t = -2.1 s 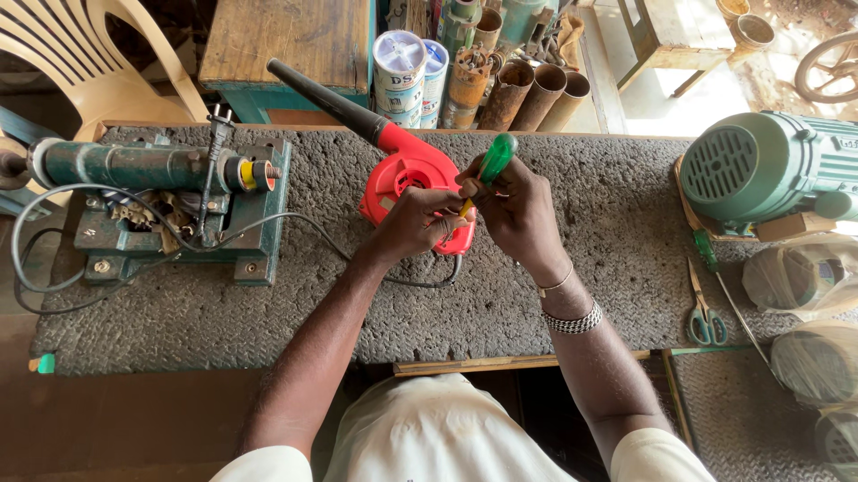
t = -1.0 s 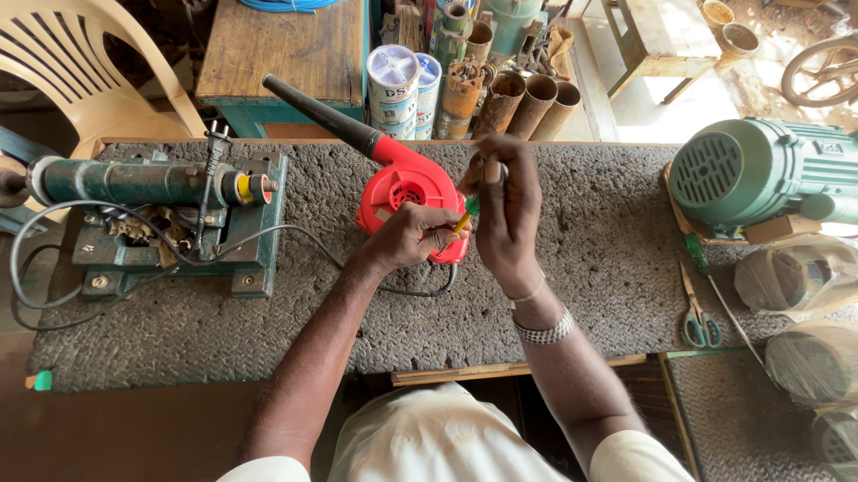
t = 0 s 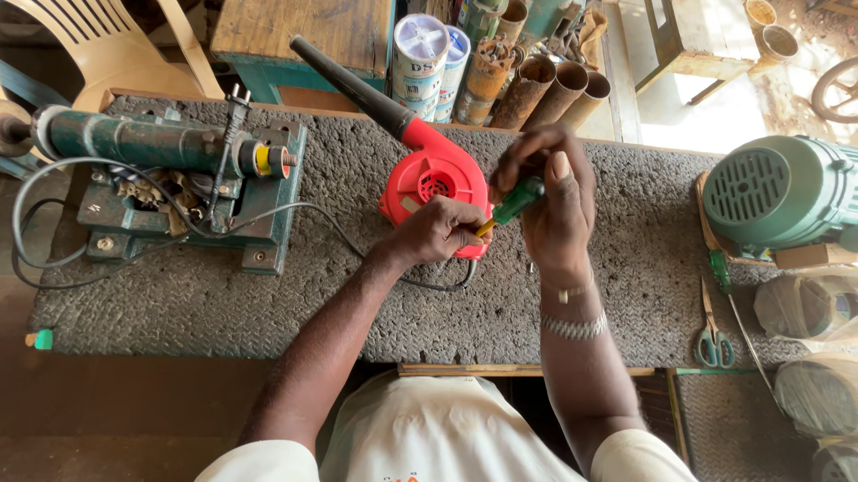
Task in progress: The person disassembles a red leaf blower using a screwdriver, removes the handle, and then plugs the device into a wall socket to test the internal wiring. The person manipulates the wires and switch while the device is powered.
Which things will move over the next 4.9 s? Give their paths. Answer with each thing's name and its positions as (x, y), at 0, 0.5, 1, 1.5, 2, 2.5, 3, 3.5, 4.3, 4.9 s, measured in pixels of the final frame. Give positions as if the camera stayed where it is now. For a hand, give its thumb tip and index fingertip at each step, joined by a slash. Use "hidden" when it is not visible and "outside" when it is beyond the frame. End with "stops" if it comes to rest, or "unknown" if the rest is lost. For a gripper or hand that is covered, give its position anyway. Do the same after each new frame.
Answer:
green-handled screwdriver with yellow shaft: (507, 209) (498, 221) (512, 201) (512, 194) (514, 204) (524, 204) (563, 189) (549, 229) (555, 247) (555, 247)
left hand: (483, 241)/(486, 234) (495, 263)/(485, 225) (496, 251)/(470, 228) (486, 241)/(504, 210) (495, 240)/(486, 214) (493, 240)/(482, 222) (492, 236)/(495, 201) (479, 221)/(486, 201) (476, 219)/(480, 202) (474, 216)/(478, 202)
right hand: (558, 160)/(529, 159) (520, 178)/(504, 170) (522, 234)/(504, 183) (491, 223)/(497, 178) (471, 234)/(480, 210) (474, 229)/(478, 209) (544, 200)/(538, 174) (541, 247)/(552, 237) (455, 253)/(459, 245) (497, 241)/(500, 239)

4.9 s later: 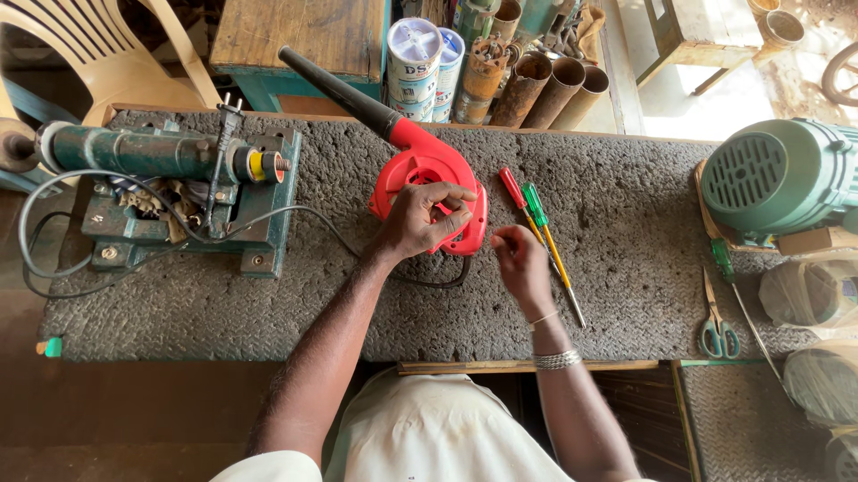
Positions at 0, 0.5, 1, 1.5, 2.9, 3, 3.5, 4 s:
red leaf blower: (422, 170) (425, 174) (410, 169) (416, 178) (419, 191) (420, 190) (434, 177) (432, 173)
red handle cover: (469, 236) (469, 236) (465, 220) (466, 235) (459, 250) (453, 252) (465, 242) (462, 212)
left hand: (464, 214)/(468, 201) (453, 244)/(440, 166) (395, 229)/(410, 153) (378, 248)/(411, 172) (401, 259)/(420, 188) (405, 260)/(427, 189) (455, 241)/(440, 167) (464, 182)/(437, 129)
right hand: (492, 239)/(495, 236) (496, 218)/(497, 203) (451, 223)/(462, 192) (437, 247)/(459, 222) (445, 252)/(463, 234) (444, 251)/(459, 233) (478, 229)/(482, 206) (482, 196)/(479, 181)

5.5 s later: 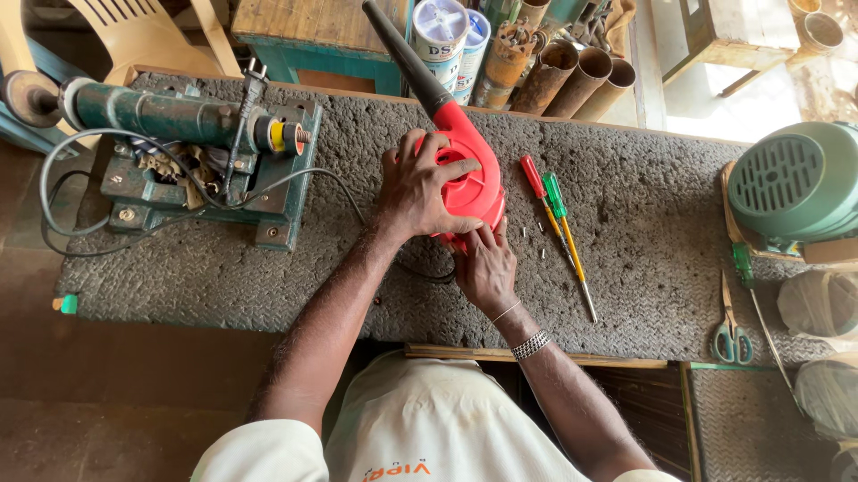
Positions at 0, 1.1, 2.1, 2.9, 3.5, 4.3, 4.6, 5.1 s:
red leaf blower: (465, 171) (463, 173) (447, 184) (434, 177) (437, 181) (436, 179) (435, 175) (428, 181)
red handle cover: (488, 222) (484, 229) (430, 245) (436, 248) (438, 250) (446, 247) (449, 243) (450, 241)
left hand: (480, 237)/(471, 168) (477, 240)/(465, 170) (389, 229)/(449, 190) (433, 274)/(425, 234) (446, 269)/(431, 222) (453, 259)/(443, 224) (454, 257)/(448, 221) (459, 254)/(447, 225)
right hand: (456, 247)/(460, 223) (455, 258)/(459, 232) (451, 249)/(469, 236) (473, 232)/(475, 219) (467, 239)/(480, 207) (468, 239)/(481, 208) (463, 242)/(482, 204) (474, 227)/(458, 213)

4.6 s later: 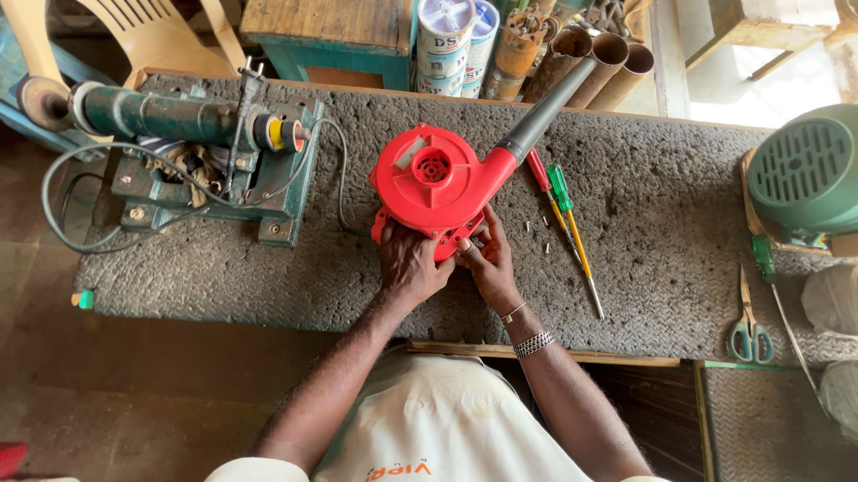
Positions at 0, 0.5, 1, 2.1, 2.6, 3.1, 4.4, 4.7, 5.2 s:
red handle cover: (449, 244) (450, 241) (455, 236) (445, 249) (443, 248) (445, 246) (431, 251) stops
left hand: (453, 257)/(447, 222) (459, 254)/(446, 226) (462, 247)/(449, 220) (451, 267)/(436, 230) (454, 261)/(427, 225) (457, 261)/(437, 232) (404, 270)/(405, 237) stops
right hand: (463, 242)/(483, 204) (476, 227)/(460, 213) (480, 225)/(460, 215) (486, 224)/(459, 214) (485, 222)/(455, 213) (486, 221)/(457, 212) (494, 222)/(469, 211) stops

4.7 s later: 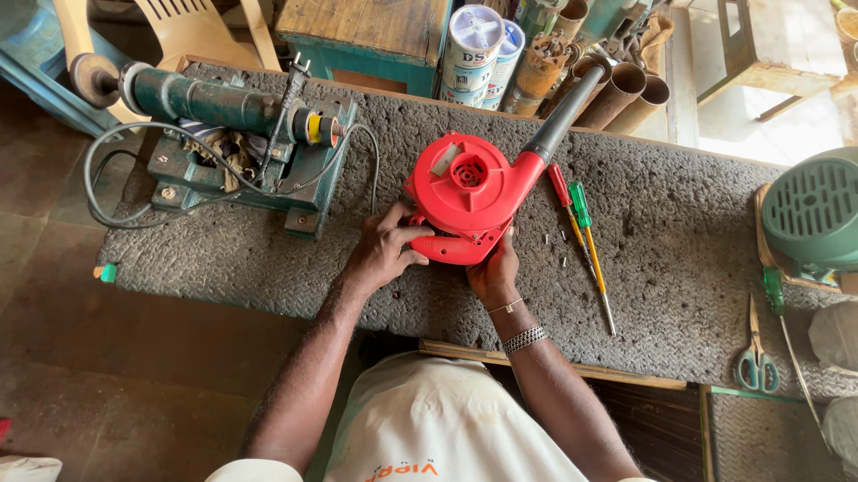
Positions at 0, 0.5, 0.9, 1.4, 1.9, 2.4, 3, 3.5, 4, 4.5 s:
red handle cover: (449, 249) (449, 250) (450, 251) (456, 252) (452, 260) (397, 298) (469, 319) (572, 306) (638, 261) (613, 259)
left hand: (426, 266)/(431, 234) (424, 266)/(432, 235) (418, 229)/(404, 212) (428, 226)/(410, 225) (418, 222)/(411, 221) (363, 275)/(355, 275) (435, 296)/(420, 299) (457, 282)/(443, 292) (425, 249)/(423, 215) (441, 234)/(451, 170)
right hand: (513, 228)/(487, 217) (514, 228)/(489, 218) (514, 229)/(489, 219) (515, 231)/(492, 222) (512, 231)/(486, 221) (511, 231)/(491, 223) (512, 307)/(488, 300) (598, 283)/(607, 276) (657, 226)/(668, 230) (623, 217)/(634, 210)

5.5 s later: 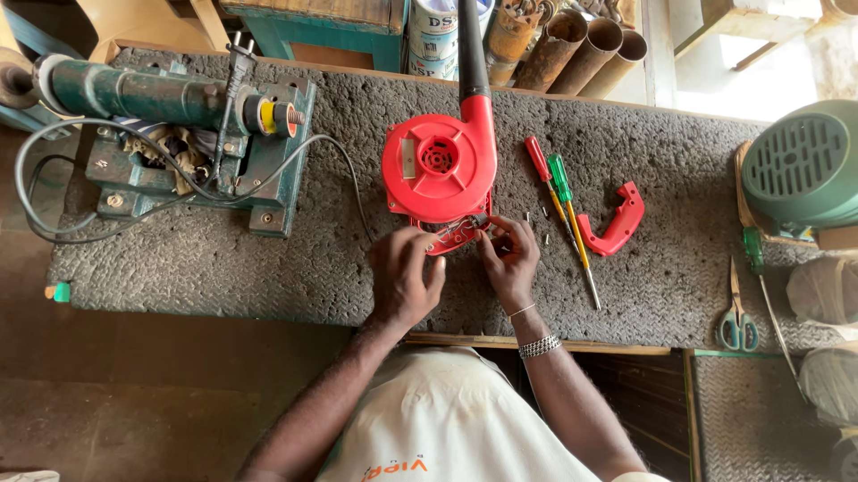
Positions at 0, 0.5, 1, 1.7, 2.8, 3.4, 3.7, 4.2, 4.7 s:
small black switch: (480, 222) (487, 225) (481, 219) (484, 221) (482, 244) (479, 248) stops
left hand: (441, 261)/(432, 232) (478, 260)/(461, 207) (482, 253)/(466, 198) (478, 264)/(470, 203) (471, 257)/(487, 218) (469, 256)/(483, 225) stops
right hand: (479, 233)/(491, 219) (478, 230)/(490, 218) (479, 224)/(486, 217) (479, 226)/(490, 221) (474, 258)/(491, 226) (471, 265)/(484, 233) stops

